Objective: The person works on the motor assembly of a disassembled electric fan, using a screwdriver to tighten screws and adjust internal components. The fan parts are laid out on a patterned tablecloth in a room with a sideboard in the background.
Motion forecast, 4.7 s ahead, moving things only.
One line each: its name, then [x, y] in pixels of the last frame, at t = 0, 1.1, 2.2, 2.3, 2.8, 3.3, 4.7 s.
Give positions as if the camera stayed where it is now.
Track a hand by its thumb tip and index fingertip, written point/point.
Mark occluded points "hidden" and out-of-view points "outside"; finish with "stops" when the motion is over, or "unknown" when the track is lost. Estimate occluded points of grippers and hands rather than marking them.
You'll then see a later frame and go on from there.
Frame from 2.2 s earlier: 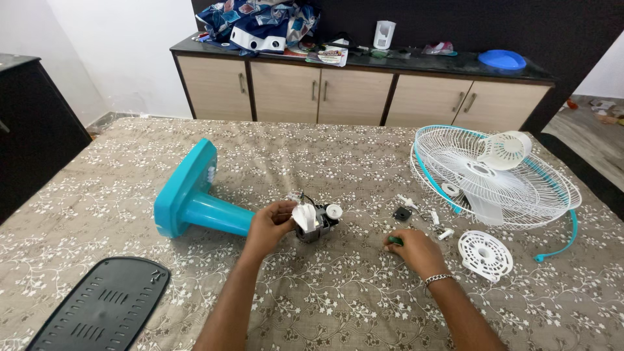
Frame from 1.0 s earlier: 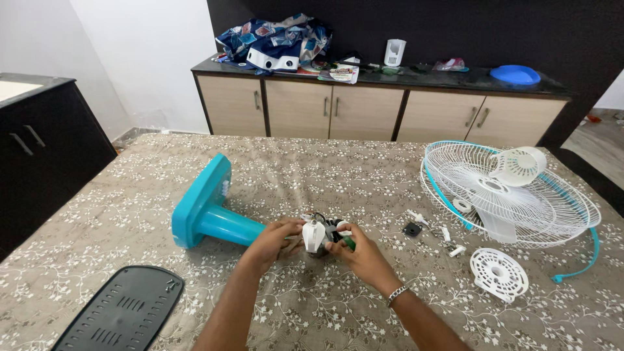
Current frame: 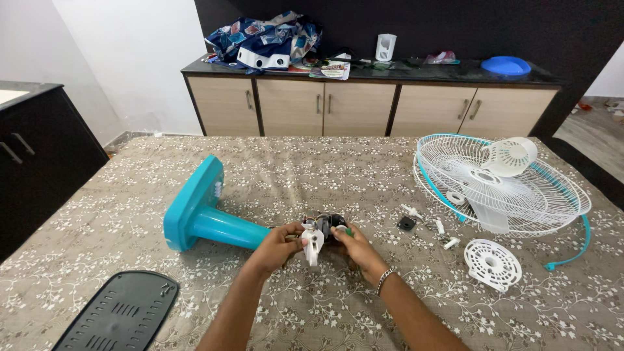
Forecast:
metal fan motor assembly with white plastic bracket: [323, 234] [312, 258] [316, 251] [316, 257] [311, 260] [321, 261] [312, 273]
green-handled screwdriver: [345, 230] [317, 240] [330, 238] [331, 250] [333, 250] [343, 238] [268, 236]
left hand: [308, 240]/[311, 229] [297, 276]/[302, 248] [289, 278]/[290, 261] [279, 270]/[288, 258] [286, 259]/[290, 229] [298, 262]/[295, 236] [287, 270]/[287, 256]
right hand: [332, 228]/[343, 221] [307, 249]/[312, 229] [316, 271]/[335, 238] [317, 271]/[341, 249] [322, 254]/[334, 250] [334, 238]/[338, 233] [275, 239]/[277, 233]

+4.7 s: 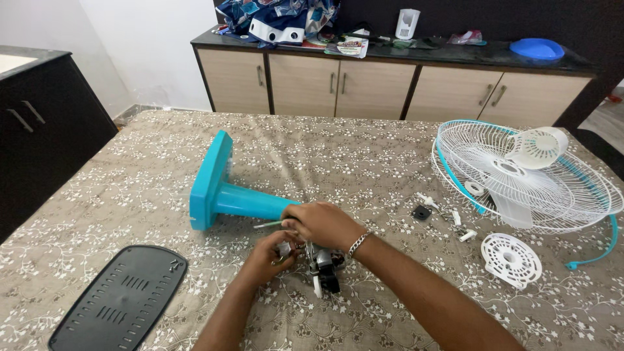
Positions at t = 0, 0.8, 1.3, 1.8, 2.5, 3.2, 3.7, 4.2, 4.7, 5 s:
green-handled screwdriver: [279, 223] [327, 234] [330, 232] [331, 233] [337, 236] [326, 231] [319, 229] [322, 212] [307, 247] [306, 298]
left hand: [296, 258]/[297, 244] [310, 246]/[305, 237] [307, 237]/[304, 230] [309, 233]/[305, 230] [314, 227]/[310, 220] [306, 231]/[303, 223] [298, 245]/[293, 240] [290, 270]/[286, 255] [287, 262]/[288, 258] [291, 256]/[296, 233]
right hand: [286, 226]/[288, 221] [330, 234]/[331, 235] [336, 231]/[335, 233] [335, 230]/[335, 235] [343, 237]/[336, 234] [332, 232]/[326, 230] [327, 224]/[326, 224] [319, 221]/[320, 227] [309, 256]/[311, 247] [310, 311]/[311, 286]

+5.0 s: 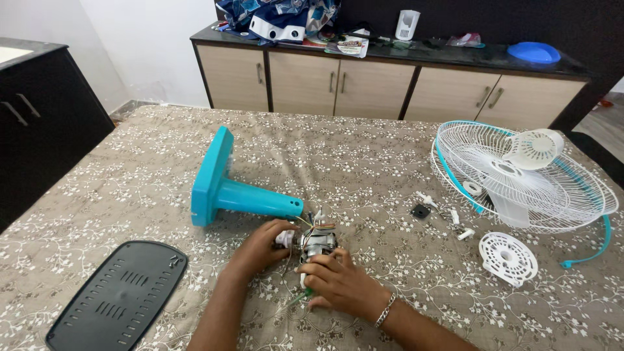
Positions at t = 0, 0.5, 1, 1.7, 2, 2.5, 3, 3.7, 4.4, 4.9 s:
metal fan motor assembly with white plastic bracket: [319, 248] [319, 247] [317, 233] [329, 234] stops
green-handled screwdriver: [304, 293] [324, 284] [341, 222] [351, 196] [351, 200] [340, 237] [332, 261] [329, 258] [330, 269] [334, 262]
left hand: [290, 252]/[295, 229] [291, 251]/[295, 234] [293, 242]/[293, 227] [301, 256]/[303, 249] [303, 260]/[305, 253] [303, 257]/[305, 247] [308, 269]/[310, 242] [305, 270]/[302, 233] [312, 232]/[303, 226] [307, 244]/[304, 229]
right hand: [309, 306]/[309, 281] [324, 285]/[321, 270] [312, 256]/[320, 217] [327, 207]/[339, 206] [328, 207]/[343, 219] [341, 242]/[345, 244] [335, 267]/[338, 265] [335, 265]/[336, 270] [332, 275]/[331, 278] [341, 268]/[342, 273]

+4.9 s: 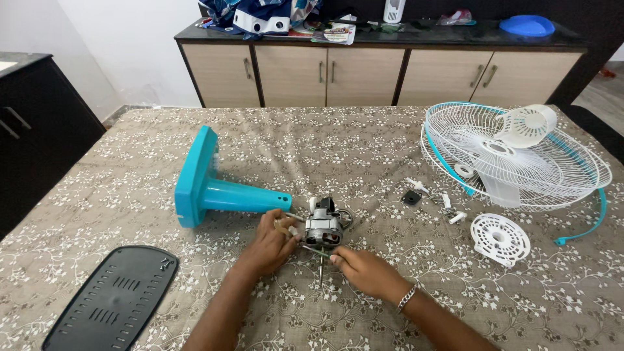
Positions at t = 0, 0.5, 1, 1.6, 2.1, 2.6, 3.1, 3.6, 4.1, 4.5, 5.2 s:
right hand: [333, 260]/[336, 264] [332, 254]/[340, 249] [330, 254]/[335, 248] [336, 255]/[344, 251] [321, 257]/[336, 256] [339, 251]/[345, 255] stops

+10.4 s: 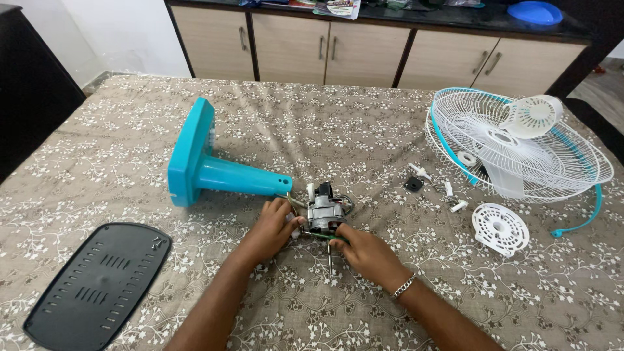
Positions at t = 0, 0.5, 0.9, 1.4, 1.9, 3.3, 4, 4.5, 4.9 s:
green-handled screwdriver: [329, 237] [317, 245] [330, 236] stops
right hand: [331, 242]/[341, 246] [319, 251]/[329, 248] [333, 242]/[344, 241] [333, 241]/[344, 241] [332, 240]/[341, 245] [335, 242]/[345, 243] [336, 241]/[344, 246] [335, 243]/[344, 244] [332, 250]/[344, 249]

